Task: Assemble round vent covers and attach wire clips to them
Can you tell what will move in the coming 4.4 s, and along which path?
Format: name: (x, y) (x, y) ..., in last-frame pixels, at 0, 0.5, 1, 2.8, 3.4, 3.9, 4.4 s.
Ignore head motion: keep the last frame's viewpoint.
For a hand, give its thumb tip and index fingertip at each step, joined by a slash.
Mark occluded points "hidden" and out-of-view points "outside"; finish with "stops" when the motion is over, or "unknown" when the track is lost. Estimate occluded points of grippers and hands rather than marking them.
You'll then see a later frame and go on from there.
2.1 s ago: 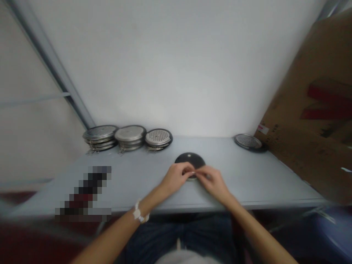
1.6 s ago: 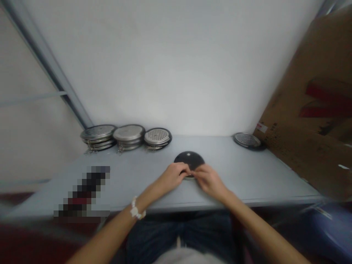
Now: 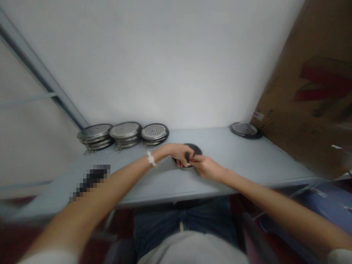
assembled round vent cover, black and silver: (187, 155) (186, 155) (186, 156) (90, 126) stops
black round plastic backing: (246, 131) (246, 131) (246, 131) (246, 131) (246, 131) (244, 132) (213, 154)
perforated round metal plate: (244, 128) (244, 128) (244, 128) (244, 128) (244, 128) (242, 129) (205, 151)
left hand: (188, 168)/(190, 162) (187, 167)/(190, 163) (188, 168)/(190, 163) (73, 118)/(74, 120) (87, 131)/(79, 132) (93, 147)/(81, 140) (151, 169)/(152, 160)
right hand: (195, 166)/(188, 169) (197, 166)/(187, 168) (197, 166)/(188, 168) (219, 175)/(215, 170) (225, 161)/(222, 155) (248, 140)/(251, 136) (217, 165)/(220, 160)

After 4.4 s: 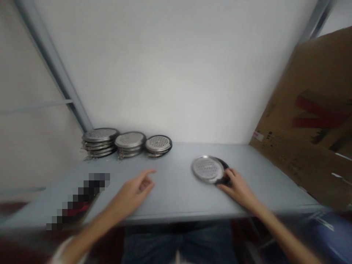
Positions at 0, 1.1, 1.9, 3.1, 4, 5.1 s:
perforated round metal plate: (208, 169) (180, 185) (157, 178) (180, 187) stops
shiny perforated round metal plate: hidden (183, 188) (180, 187) (213, 167) stops
left hand: (153, 184)/(155, 173) (181, 202)/(179, 187) (156, 178)/(153, 175) (180, 204)/(180, 194) (179, 203)/(181, 196) (177, 209)/(180, 187)
right hand: (220, 184)/(223, 178) (198, 199)/(198, 188) (193, 201)/(192, 197) (219, 180)/(223, 179) stops

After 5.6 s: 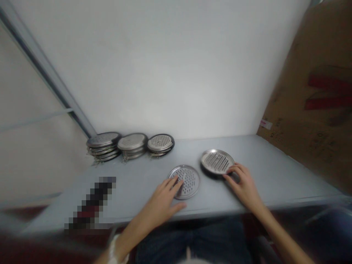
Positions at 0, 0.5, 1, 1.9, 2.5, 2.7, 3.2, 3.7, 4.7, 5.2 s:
perforated round metal plate: (184, 182) (184, 181) (183, 180) (168, 172) (167, 173) (167, 173) (167, 173) (167, 173) (166, 180) (167, 176)
shiny perforated round metal plate: (218, 162) (218, 162) (218, 162) (217, 163) (197, 175) (196, 175) (187, 174) (205, 171) (169, 166) (166, 166)
left hand: (183, 205)/(183, 181) (183, 203)/(184, 181) (184, 202)/(184, 180) (169, 182)/(166, 167) (193, 188)/(197, 179) (189, 184)/(198, 179) (186, 186)/(194, 178) (185, 186)/(191, 181) (157, 166)/(161, 167) (152, 166)/(154, 166)
right hand: (225, 175)/(227, 173) (224, 175)/(227, 174) (225, 175)/(227, 174) (225, 176)/(227, 174) (211, 194)/(205, 191) (211, 196)/(200, 193) (198, 200)/(185, 198) (223, 185)/(210, 179) (177, 185)/(168, 171) unknown

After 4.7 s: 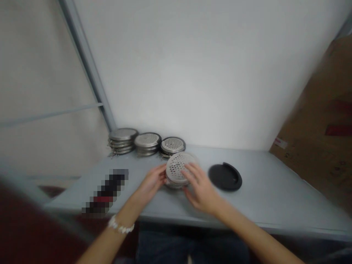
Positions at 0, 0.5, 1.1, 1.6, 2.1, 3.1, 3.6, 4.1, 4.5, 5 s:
black round plastic backing: (225, 177) (225, 177) (225, 177) (225, 177) (226, 177) (191, 176) (191, 172) (190, 162) (172, 167) (189, 186)
shiny perforated round metal plate: (181, 168) (176, 168) (176, 176) (176, 177) (179, 177) (190, 173) (190, 170) hidden hidden hidden
left hand: (171, 166)/(173, 168) (163, 166)/(165, 166) (165, 173)/(165, 177) (165, 177)/(168, 171) (173, 195)/(173, 174) (186, 190)/(184, 173) (188, 190)/(187, 169) (192, 173)/(197, 163) (166, 161)/(163, 155) (179, 179)/(180, 175)

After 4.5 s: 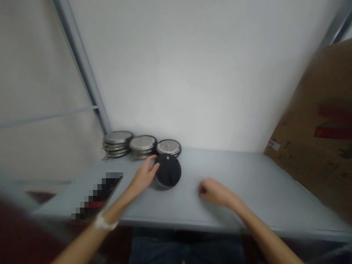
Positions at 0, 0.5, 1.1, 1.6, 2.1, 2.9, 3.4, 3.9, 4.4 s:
black round plastic backing: (167, 170) (185, 189) (184, 186) (184, 186) (184, 186) (184, 188) (183, 190) stops
small metal wire clip: (198, 195) (197, 194) (190, 200) (190, 198) (191, 198) (195, 199) (182, 211) stops
left hand: (161, 164)/(159, 158) (174, 182)/(176, 178) (187, 202)/(191, 204) (187, 199)/(190, 203) (187, 200)/(191, 205) (195, 207)/(194, 198) (179, 208)/(186, 214) (175, 215)/(181, 216) (195, 237)/(195, 240)
right hand: (205, 195)/(202, 199) (201, 196)/(195, 198) (195, 201)/(188, 205) (195, 198)/(191, 203) (196, 199)/(192, 205) (201, 200)/(195, 202) (218, 231)/(213, 219) (216, 229)/(212, 234) (192, 237)/(195, 236)

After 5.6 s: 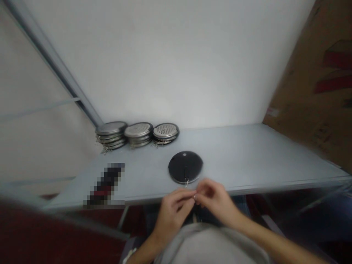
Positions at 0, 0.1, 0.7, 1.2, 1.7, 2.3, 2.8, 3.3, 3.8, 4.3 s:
left hand: (194, 200)/(199, 197) (197, 201)/(201, 200) (199, 206)/(200, 208) (193, 203)/(195, 208) (195, 207)/(197, 210) (193, 208)/(197, 210) (191, 207)/(196, 209) (182, 203)/(186, 205) (180, 195)/(184, 197) (181, 196)/(185, 198)
right hand: (191, 197)/(196, 193) (194, 198)/(197, 196) (199, 199)/(199, 200) (196, 201)/(197, 206) (199, 201)/(199, 207) (200, 202)/(199, 208) (199, 202)/(198, 208) (195, 189)/(184, 186) (189, 186)/(185, 186) (189, 188)/(185, 188)

